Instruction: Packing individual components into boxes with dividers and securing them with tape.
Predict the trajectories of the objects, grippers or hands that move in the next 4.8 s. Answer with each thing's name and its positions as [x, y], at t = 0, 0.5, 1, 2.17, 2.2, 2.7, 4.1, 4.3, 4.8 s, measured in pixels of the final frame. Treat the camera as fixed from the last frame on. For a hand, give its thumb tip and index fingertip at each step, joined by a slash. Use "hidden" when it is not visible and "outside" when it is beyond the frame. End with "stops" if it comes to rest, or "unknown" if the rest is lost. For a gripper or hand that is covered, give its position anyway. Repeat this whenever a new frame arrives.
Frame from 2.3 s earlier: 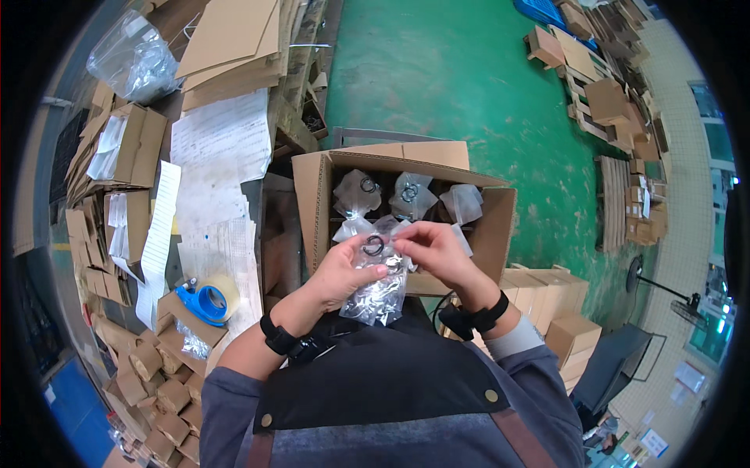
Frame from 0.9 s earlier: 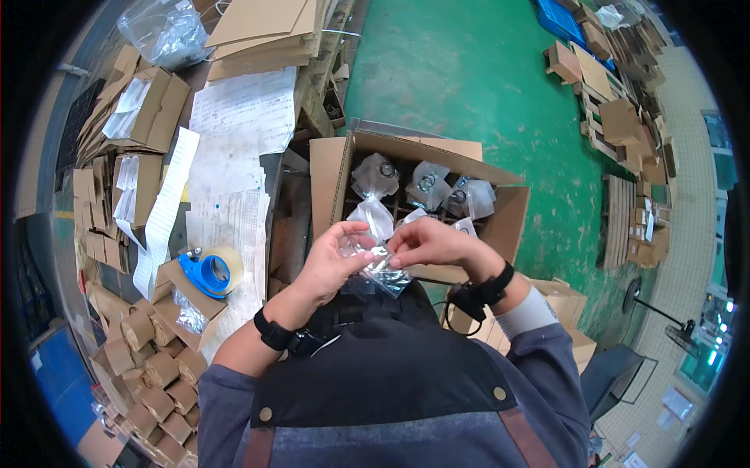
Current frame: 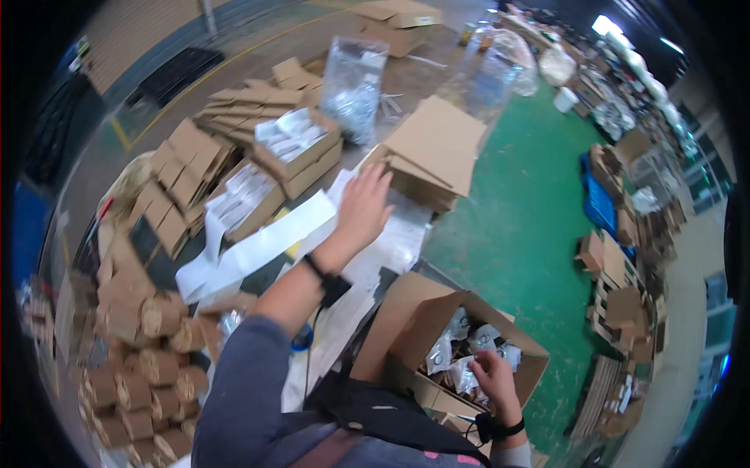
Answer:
flat cardboard liner sheet: [436, 143] [425, 149] [540, 365] [463, 364] [467, 360] [474, 354] hidden hidden hidden
left hand: [384, 212]/[383, 177] [414, 176]/[415, 170] [506, 334]/[528, 334] [433, 381]/[454, 349] [434, 377]/[450, 350] [446, 385]/[462, 376] [462, 349]/[471, 330] [453, 349]/[461, 327] [431, 340]/[413, 321]
right hand: [469, 366]/[476, 357] outside [580, 424]/[600, 399] [475, 375]/[480, 358] [481, 373]/[486, 357] [474, 368]/[492, 355] [464, 351]/[474, 330] [469, 354]/[479, 335] [473, 357]/[480, 336]

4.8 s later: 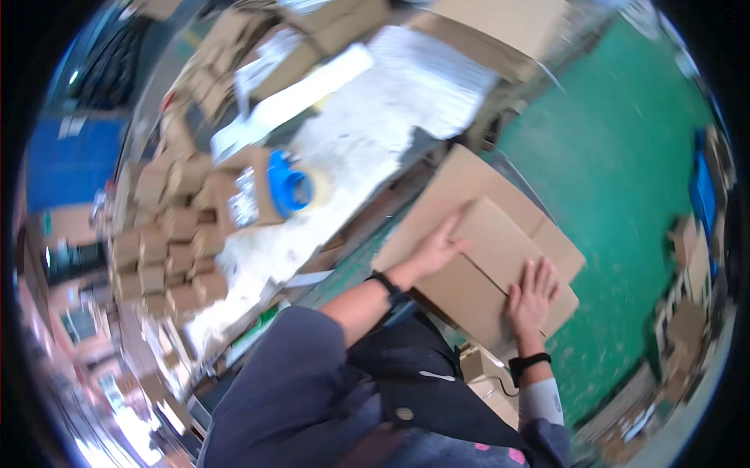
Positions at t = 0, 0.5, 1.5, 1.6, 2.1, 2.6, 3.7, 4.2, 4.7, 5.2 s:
cardboard box packed with components: [495, 278] [499, 264] [493, 280] [494, 277] [494, 277] [494, 277] [488, 281] [484, 286] [530, 309] [502, 285]
blue tape dispenser: [293, 187] [285, 188] [518, 317] [517, 318] [508, 305] [471, 257] [474, 269] [551, 352] [536, 326] [562, 371]
left hand: [464, 241]/[451, 212] [484, 248]/[469, 216] [475, 247]/[469, 222] [500, 273]/[503, 276] [487, 263]/[485, 265] [437, 212]/[429, 211] [481, 216]/[494, 219] [541, 280]/[543, 253] [532, 333]/[542, 318] [542, 322]/[526, 318]
right hand: [512, 285]/[529, 259] [289, 219]/[279, 184] [540, 316]/[536, 323] [539, 319]/[536, 324] [523, 303]/[527, 313] [482, 247]/[499, 265] [485, 266]/[483, 281] [556, 352]/[551, 359] [529, 330]/[529, 330] [553, 365]/[549, 366]

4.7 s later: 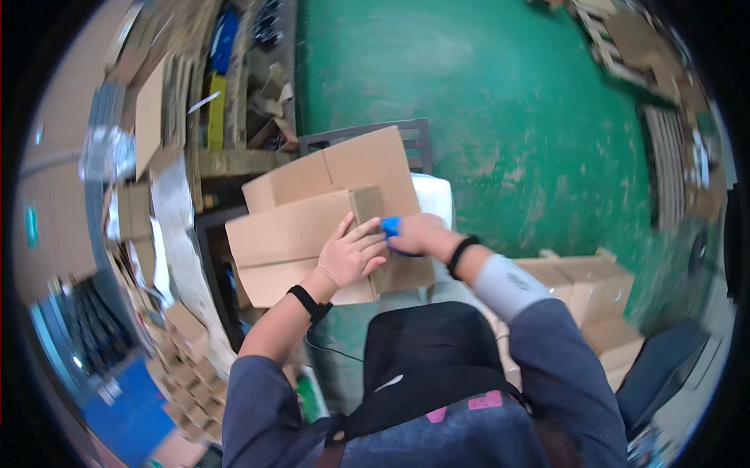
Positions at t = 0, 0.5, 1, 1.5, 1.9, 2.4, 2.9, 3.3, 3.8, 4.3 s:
cardboard box packed with components: [307, 248] [297, 246] [296, 260] [326, 252] [322, 257] [327, 278] [447, 335] [525, 347] [593, 268] [639, 258]
blue tape dispenser: [396, 232] [490, 238] [252, 255] [192, 305] stops
left hand: [379, 248]/[379, 225] [402, 221]/[400, 229] [259, 278]/[259, 268] [234, 250]/[229, 241] [332, 219]/[346, 221] [295, 208]/[311, 204] [383, 226]/[402, 205] [586, 280]/[586, 270] [649, 223]/[637, 228] [676, 261]/[667, 265]
right hand: [399, 240]/[413, 236] [472, 243]/[482, 244] [379, 266]/[372, 241] [415, 248]/[409, 247] [391, 225]/[396, 232] [412, 266]/[395, 263] [515, 351]/[505, 336] [535, 403]/[535, 385] [569, 334]/[572, 312] [597, 308]/[604, 291]

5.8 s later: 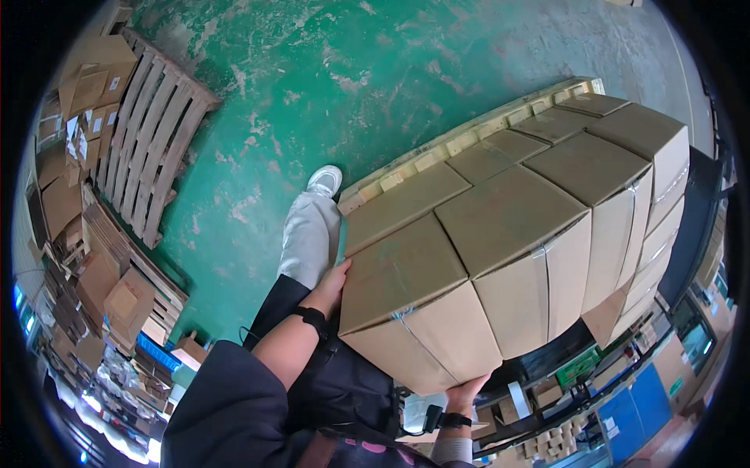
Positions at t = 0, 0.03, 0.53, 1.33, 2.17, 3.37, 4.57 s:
cardboard box packed with components: [416, 307] [416, 307] [427, 306] [432, 343] stops
empty foldable cardboard carton: [419, 434] [419, 434] [419, 434] [419, 434] [419, 434] [436, 453] [446, 457]
left hand: [348, 258]/[363, 265] [347, 258]/[362, 265] [329, 255]/[339, 261] [248, 277]/[246, 267] [427, 376]/[429, 371] outside/[470, 464] outside
right hand: [495, 364]/[476, 344] [496, 364]/[477, 344] [481, 352]/[465, 334] [402, 399]/[407, 385] [373, 418]/[371, 414] outside outside

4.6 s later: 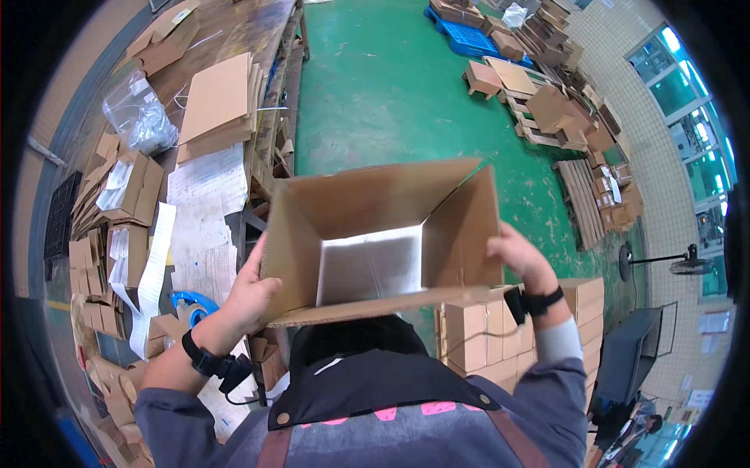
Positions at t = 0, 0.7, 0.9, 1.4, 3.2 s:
blue tape dispenser: [195, 308] [195, 308] [195, 308] [195, 308] [318, 196]
empty foldable cardboard carton: [381, 243] [359, 270] [362, 249] [359, 253] [378, 249]
left hand: [282, 283]/[279, 234] [384, 308]/[406, 299] [377, 303]/[396, 297] [342, 240]/[345, 209] [331, 252]/[299, 230]
right hand: [485, 248]/[473, 222] [416, 286]/[412, 258] [424, 154]/[432, 150] [408, 240]/[397, 225] [379, 211]/[353, 168]

